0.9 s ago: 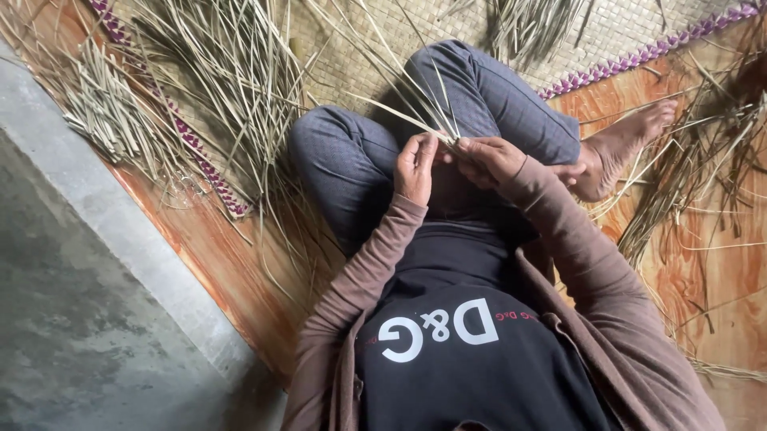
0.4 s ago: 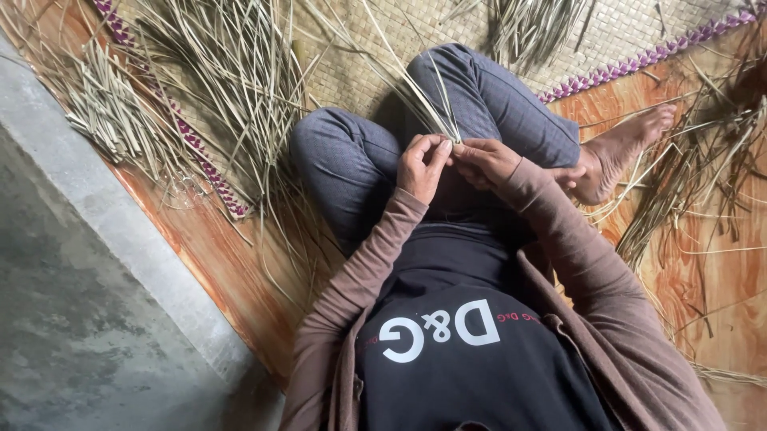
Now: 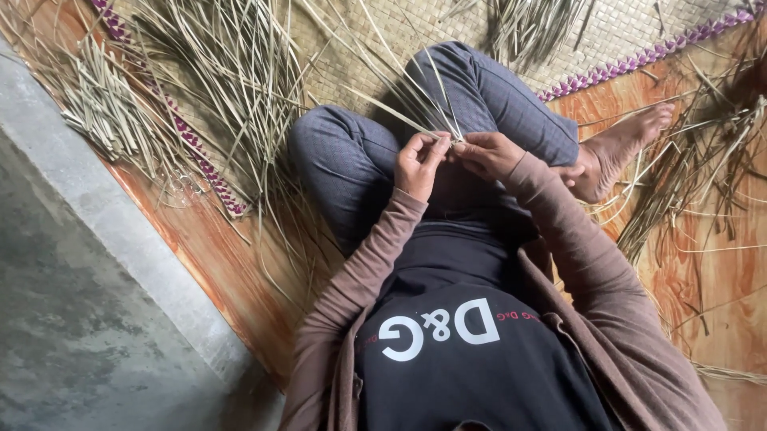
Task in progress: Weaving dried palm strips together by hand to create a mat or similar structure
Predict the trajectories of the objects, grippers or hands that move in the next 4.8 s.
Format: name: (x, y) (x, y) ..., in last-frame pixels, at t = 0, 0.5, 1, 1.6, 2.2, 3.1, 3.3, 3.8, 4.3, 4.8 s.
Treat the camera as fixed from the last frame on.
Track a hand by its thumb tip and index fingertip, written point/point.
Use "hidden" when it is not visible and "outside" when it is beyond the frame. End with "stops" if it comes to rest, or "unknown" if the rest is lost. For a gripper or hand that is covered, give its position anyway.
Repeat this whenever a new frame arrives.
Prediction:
partly woven bunch of palm strips: (454, 139) (456, 142) (453, 140) (451, 142) (454, 140) (452, 139) (450, 140) (454, 141) (452, 139) (434, 130)
left hand: (448, 141)/(449, 138) (439, 139)/(431, 155) (447, 134)/(441, 130) (440, 147)/(435, 149) (450, 148)/(442, 150) (448, 145)/(439, 155) (449, 146)/(441, 154) (453, 144)/(443, 153) (446, 145)/(441, 153) (445, 143)/(438, 148)
right hand: (456, 145)/(464, 161) (458, 147)/(465, 162) (453, 148)/(458, 163) (455, 145)/(461, 162) (459, 144)/(464, 160) (456, 154)/(457, 128) (458, 149)/(454, 138) (461, 149)/(460, 145) (462, 146)/(459, 143) (431, 134)/(436, 130)

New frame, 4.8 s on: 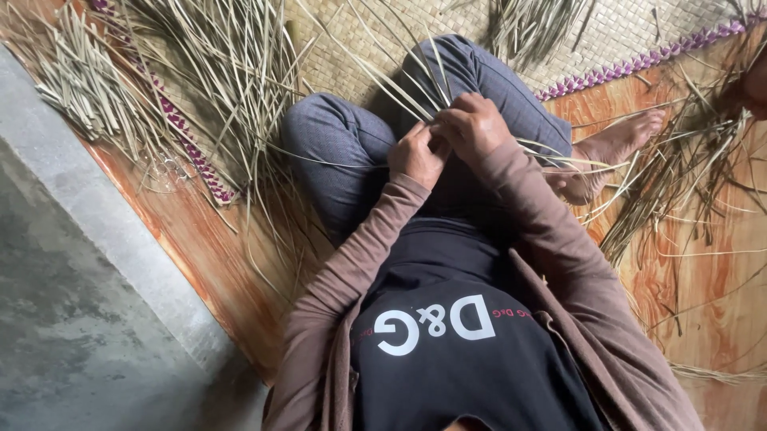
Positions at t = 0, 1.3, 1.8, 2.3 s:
partly woven bunch of palm strips: (437, 121) (459, 137) stops
right hand: (434, 126)/(439, 121) (468, 147)/(476, 143) (460, 152)/(466, 143) (454, 153)/(461, 145)

